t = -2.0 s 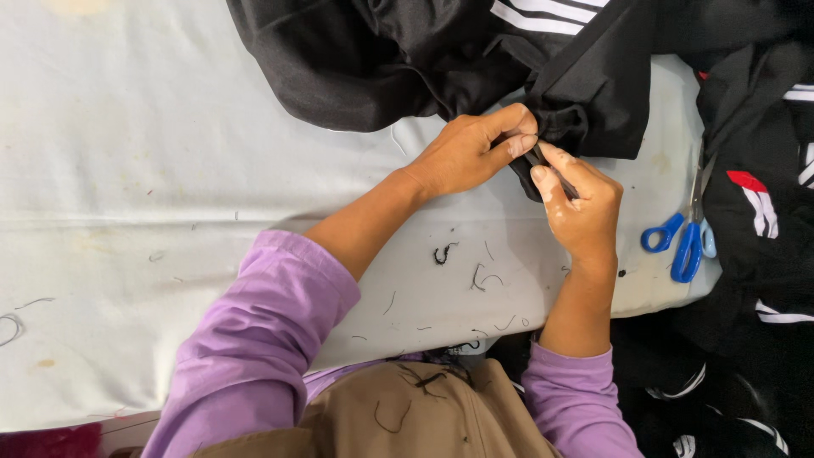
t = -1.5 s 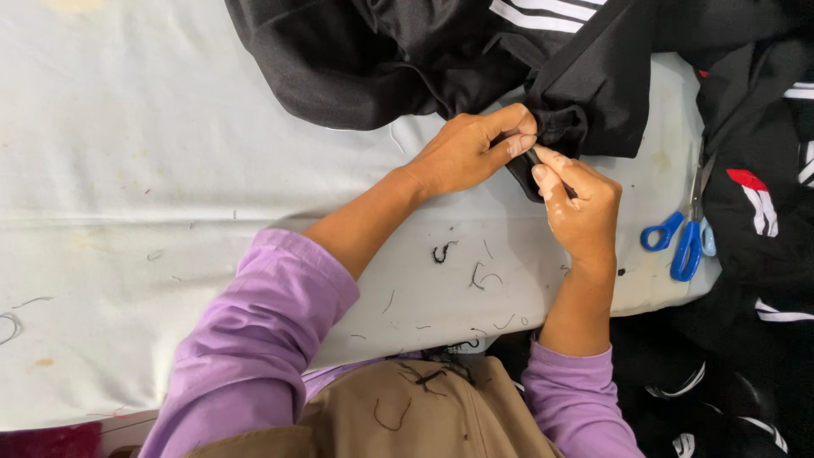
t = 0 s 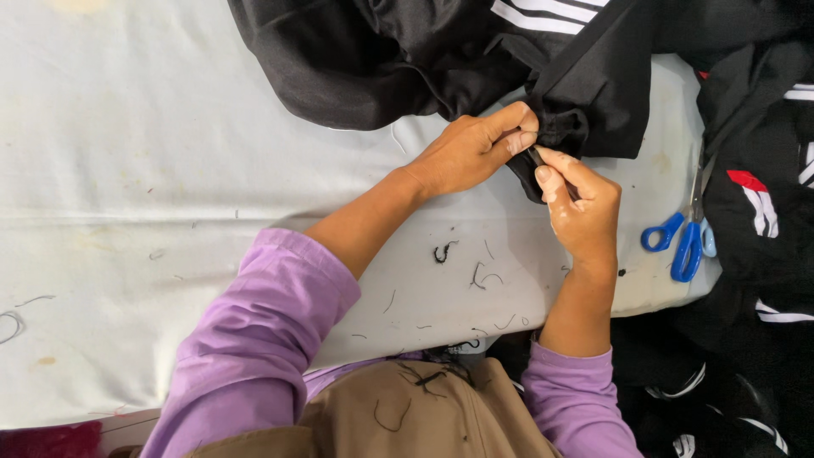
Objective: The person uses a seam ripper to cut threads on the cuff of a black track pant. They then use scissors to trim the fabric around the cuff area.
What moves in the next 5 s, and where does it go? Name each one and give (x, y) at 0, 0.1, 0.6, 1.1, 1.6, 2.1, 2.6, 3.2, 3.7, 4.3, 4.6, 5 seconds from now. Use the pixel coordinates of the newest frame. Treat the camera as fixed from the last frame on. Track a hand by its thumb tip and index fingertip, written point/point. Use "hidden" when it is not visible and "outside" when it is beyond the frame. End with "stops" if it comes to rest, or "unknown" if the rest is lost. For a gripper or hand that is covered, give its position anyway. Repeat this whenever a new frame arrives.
black track pants with white stripes: (466, 56) (466, 56) (466, 57) (467, 55) (475, 44) (482, 43) (484, 43) (484, 41) (480, 32) (493, 25) (473, 4) (472, 6)
small black thread snips: (549, 172) (550, 172) (549, 172) (562, 170) (585, 146) (580, 145) (579, 146) (582, 142) (590, 134) (611, 130) (571, 117) (585, 115)
left hand: (526, 138)/(522, 142) (526, 139)/(522, 143) (526, 138)/(524, 142) (508, 111)/(509, 121) (507, 191)/(503, 186) (480, 232)/(488, 234) (510, 299)/(510, 269) (584, 349)/(559, 337) (509, 121)/(494, 76) (514, 76)/(520, 77) (461, 4)/(486, 8) (467, 32)/(493, 45)
right hand: (542, 164)/(536, 149) (540, 166)/(535, 152) (541, 168)/(539, 153) (551, 169)/(553, 148) (569, 138)/(587, 119) (561, 134)/(578, 119) (562, 133)/(576, 121) (569, 129)/(581, 118) (578, 129)/(584, 131) (621, 99)/(599, 76) (541, 124)/(539, 117) (573, 107)/(567, 94)

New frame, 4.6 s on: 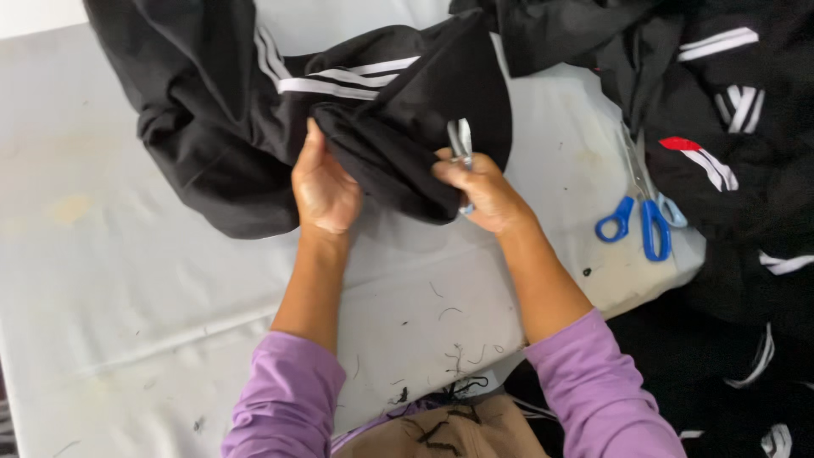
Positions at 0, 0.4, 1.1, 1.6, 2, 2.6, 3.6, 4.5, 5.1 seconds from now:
black track pants with white stripes: (331, 112) (332, 112) (334, 125) (335, 136) (310, 139) (315, 108) (316, 125) stops
small black thread snips: (462, 155) (480, 148) (471, 167) (493, 148) (482, 153) (506, 152) (506, 152) (460, 186) (488, 227)
left hand: (314, 119)/(336, 113) (326, 136)/(355, 135) (311, 156)/(350, 139) (378, 188)/(399, 178) (248, 149)/(285, 128) (334, 135)/(373, 109) (363, 147)/(383, 128) (329, 141)/(378, 124) (333, 141)/(378, 123)
right hand: (437, 170)/(436, 164) (465, 145)/(457, 137) (452, 177)/(450, 174) (477, 155)/(463, 154) (454, 166)/(440, 160) (480, 135)/(471, 130) (477, 149)/(467, 165) (426, 184)/(426, 180) (470, 246)/(466, 258)

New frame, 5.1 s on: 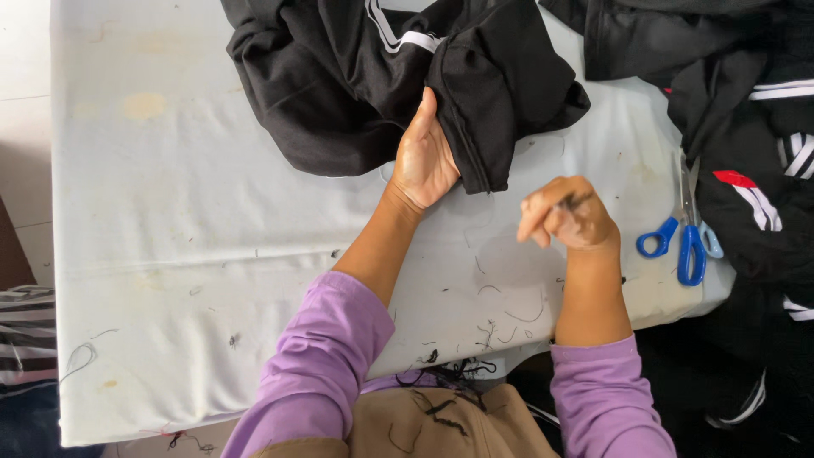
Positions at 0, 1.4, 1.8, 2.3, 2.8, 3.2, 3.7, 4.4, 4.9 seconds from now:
small black thread snips: (568, 204) (570, 136) (546, 156) (480, 208) (532, 146) (532, 155) (527, 160) (528, 161) (535, 157)
left hand: (427, 91)/(474, 84) (506, 146)/(492, 170) (482, 120)/(485, 150) (473, 121)/(476, 143) (471, 105)/(479, 125) (462, 105)/(475, 119) (465, 103)/(477, 117) (467, 103)/(484, 112) (465, 103)/(482, 112)
right hand: (551, 216)/(532, 233) (539, 123)/(537, 127) (504, 151)/(526, 147) (474, 214)/(475, 210) (533, 148)/(518, 151) (519, 152)/(529, 157) (511, 156)/(525, 159) (510, 157)/(525, 159) (523, 158)/(531, 162)

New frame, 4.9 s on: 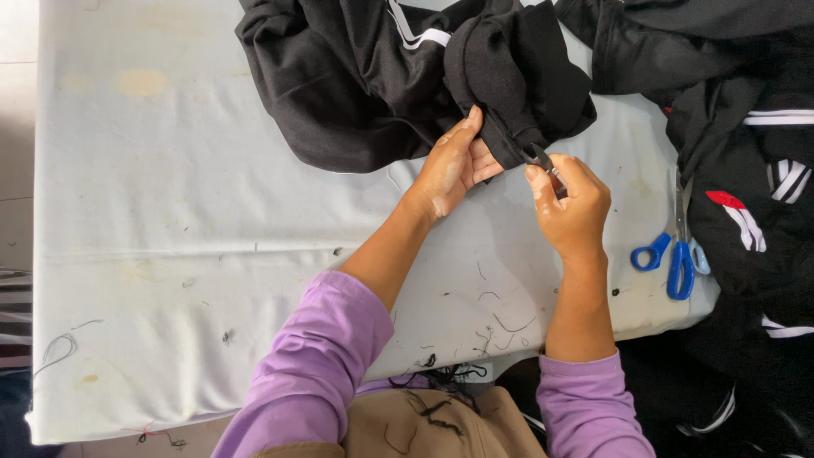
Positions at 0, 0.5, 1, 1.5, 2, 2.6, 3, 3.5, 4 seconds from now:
small black thread snips: (547, 167) (543, 172) (535, 177) (519, 178) (562, 165) (564, 181) (584, 166) (561, 178) (535, 176)
left hand: (482, 107)/(498, 118) (491, 110)/(505, 123) (471, 103)/(498, 113) (449, 88)/(485, 95) (445, 91)/(472, 98) (513, 136)/(527, 139) (508, 117)/(527, 126) (504, 133)/(518, 140) (526, 146)/(529, 165)
right hand: (535, 166)/(542, 171) (532, 163)/(532, 175) (510, 172)/(512, 175) (516, 187)/(521, 182) (543, 161)/(520, 170) (544, 157)/(545, 160) (562, 149)/(567, 146) (549, 154)/(549, 157) (527, 157)/(529, 160)

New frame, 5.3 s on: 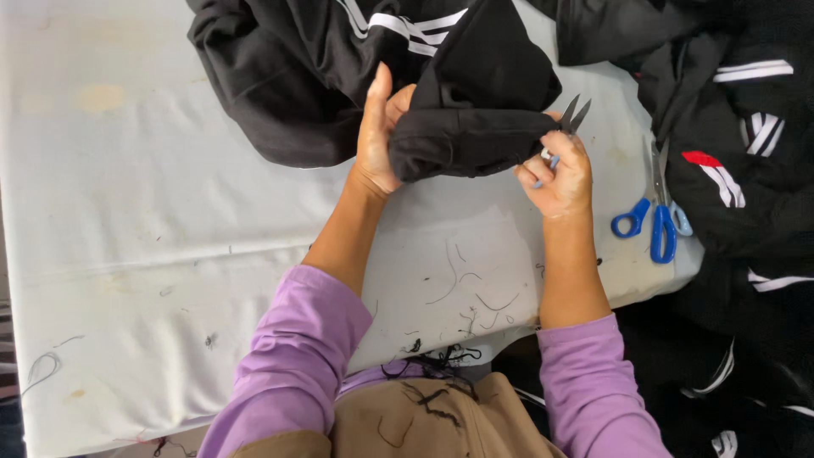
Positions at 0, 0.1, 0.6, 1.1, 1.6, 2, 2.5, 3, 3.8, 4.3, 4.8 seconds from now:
small black thread snips: (566, 127) (582, 127) (602, 126) (587, 127) (532, 111) (511, 137) (537, 126) (537, 146) (532, 155) (547, 143) (536, 147)
left hand: (380, 69)/(416, 118) (426, 91)/(453, 124) (445, 93)/(449, 100) (522, 150)/(504, 126) (486, 116)/(487, 133) (395, 73)/(394, 103) (488, 114)/(494, 92) (487, 143)/(498, 138) (472, 129)/(482, 128) (481, 130)/(461, 120) (484, 145)/(486, 113)
right hand: (544, 139)/(548, 130) (561, 144)/(566, 132) (585, 144)/(581, 137) (568, 121)/(560, 111) (511, 131)/(497, 120) (494, 136)/(479, 124) (519, 122)/(507, 111) (518, 131)/(517, 132) (513, 142)/(508, 145) (527, 132)/(522, 139) (515, 140)/(512, 147)

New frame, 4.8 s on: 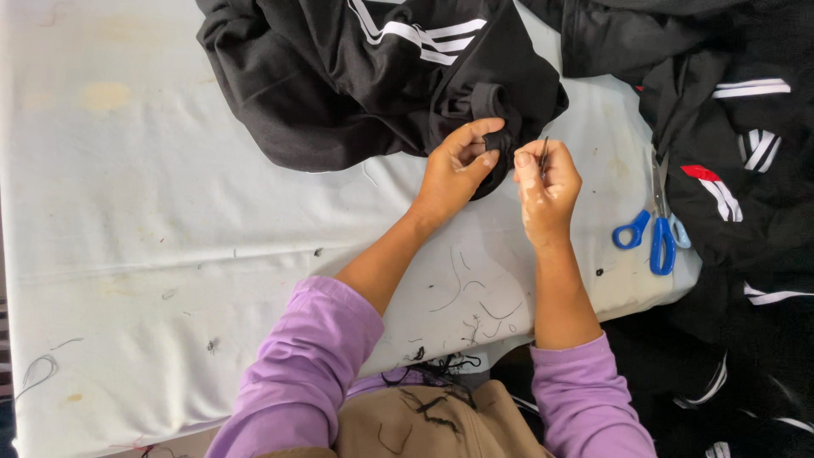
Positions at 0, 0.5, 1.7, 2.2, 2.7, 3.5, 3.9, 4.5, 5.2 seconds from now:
small black thread snips: (543, 158) (527, 157) (521, 155) (549, 148) (583, 162) (582, 169) (565, 152) (578, 150) (574, 148)
left hand: (491, 154)/(494, 122) (488, 149)/(487, 116) (492, 156)/(495, 119) (494, 158)/(498, 122) (497, 170)/(505, 133) (494, 172)/(501, 138) (494, 170)/(501, 135) (492, 170)/(501, 136) (487, 167)/(500, 137)
right hand: (523, 151)/(519, 158) (514, 153)/(518, 128) (512, 152)/(518, 131) (537, 140)/(544, 121) (577, 144)/(541, 174) (573, 157)/(532, 173) (539, 142)/(534, 153) (551, 141)/(545, 148) (554, 138)/(545, 146)

